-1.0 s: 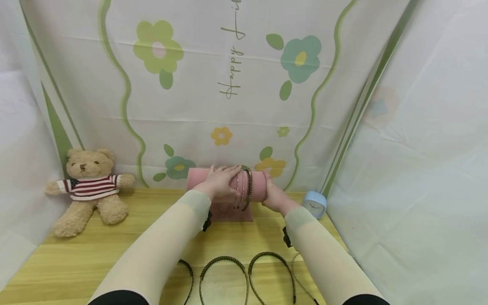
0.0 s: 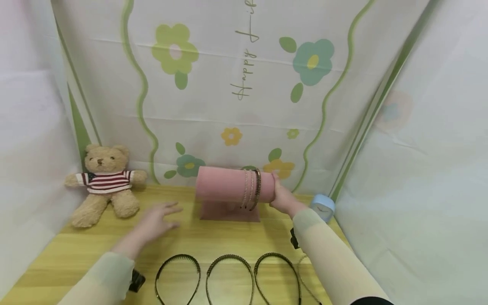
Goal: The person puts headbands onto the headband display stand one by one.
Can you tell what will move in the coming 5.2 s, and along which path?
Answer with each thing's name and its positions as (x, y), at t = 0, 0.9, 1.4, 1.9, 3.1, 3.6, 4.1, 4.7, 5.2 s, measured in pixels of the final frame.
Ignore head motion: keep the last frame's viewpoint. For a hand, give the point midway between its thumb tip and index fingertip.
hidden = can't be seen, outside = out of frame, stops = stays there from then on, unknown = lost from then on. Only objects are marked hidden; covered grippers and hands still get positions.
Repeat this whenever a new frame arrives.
black toothed headband with silver trim: (178, 278) (179, 279) (174, 277) (178, 258) (190, 218) (196, 215) (199, 221) (191, 219) (193, 213)
left hand: (180, 218) (177, 263) (175, 260) (174, 240) (180, 210) (183, 203) (188, 212) (181, 207) (183, 206)

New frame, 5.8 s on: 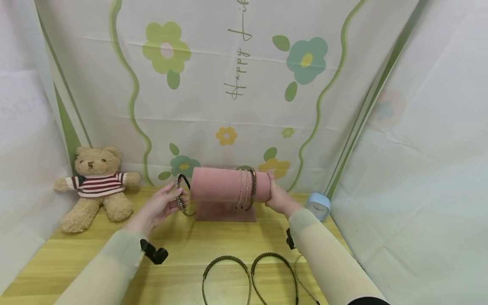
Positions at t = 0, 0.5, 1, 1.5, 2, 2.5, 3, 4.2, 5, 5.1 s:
black toothed headband with silver trim: (184, 194) (196, 181) (202, 182) (205, 182) (206, 182) (207, 182) (221, 182) (235, 186) stops
left hand: (179, 185) (194, 172) (204, 173) (207, 171) (208, 181) (208, 182) (222, 181) (236, 181) (227, 254) (226, 260)

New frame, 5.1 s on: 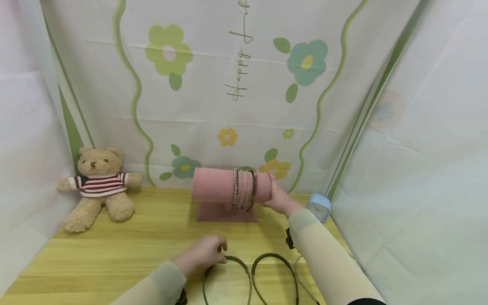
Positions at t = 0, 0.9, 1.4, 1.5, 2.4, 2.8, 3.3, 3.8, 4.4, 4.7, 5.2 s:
dark toothed headband: (227, 280) (219, 271) (198, 257) (190, 252) (167, 217) (158, 205) (176, 199) (188, 187) (205, 184) (210, 183) (217, 186)
left hand: (226, 260) (213, 251) (194, 236) (184, 231) (163, 197) (165, 194) (176, 185) (188, 174) (207, 175) (213, 173) (218, 174)

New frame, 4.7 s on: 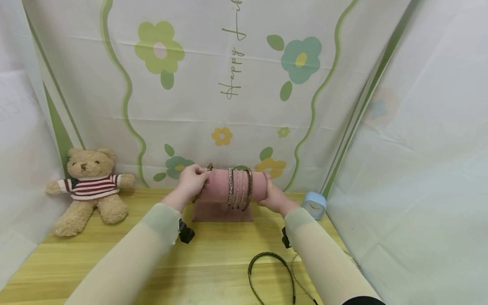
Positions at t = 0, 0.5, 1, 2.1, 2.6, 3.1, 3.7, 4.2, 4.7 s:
dark toothed headband: (204, 183) (212, 186) (213, 187) (224, 188) stops
brown beaded toothed headband: (271, 276) (271, 276) (271, 276) (271, 276) (271, 276) (265, 280) (230, 275) (199, 243) (191, 222)
left hand: (208, 174) (212, 174) (214, 183) (252, 224) (253, 275) (247, 269) (226, 254) (197, 222) unknown

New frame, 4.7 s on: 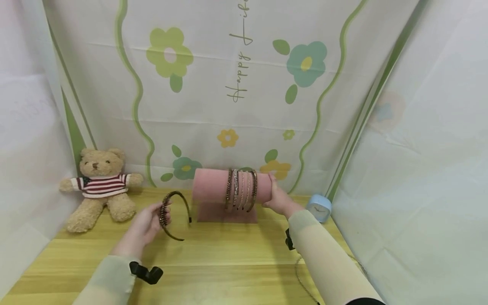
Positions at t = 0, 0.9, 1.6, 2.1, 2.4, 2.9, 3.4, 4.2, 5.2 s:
brown beaded toothed headband: (196, 221) (184, 186) (206, 186) (213, 184) (216, 180) (220, 186) stops
right hand: (267, 189) (267, 189) (266, 189) (266, 188) (266, 188) (266, 188) (266, 189) (266, 188) (277, 191)

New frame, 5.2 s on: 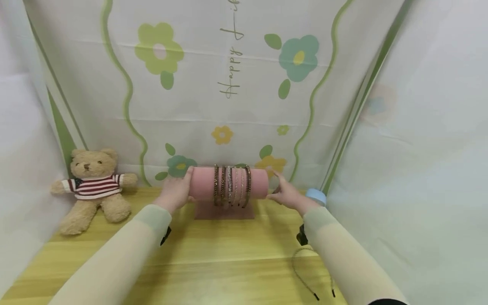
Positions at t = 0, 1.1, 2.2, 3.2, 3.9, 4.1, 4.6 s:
thin gold headband with black tips: (312, 270) (312, 267) (286, 211) (269, 182) (258, 184) stops
right hand: (272, 187) (313, 250) (285, 200) (271, 166) (257, 172) stops

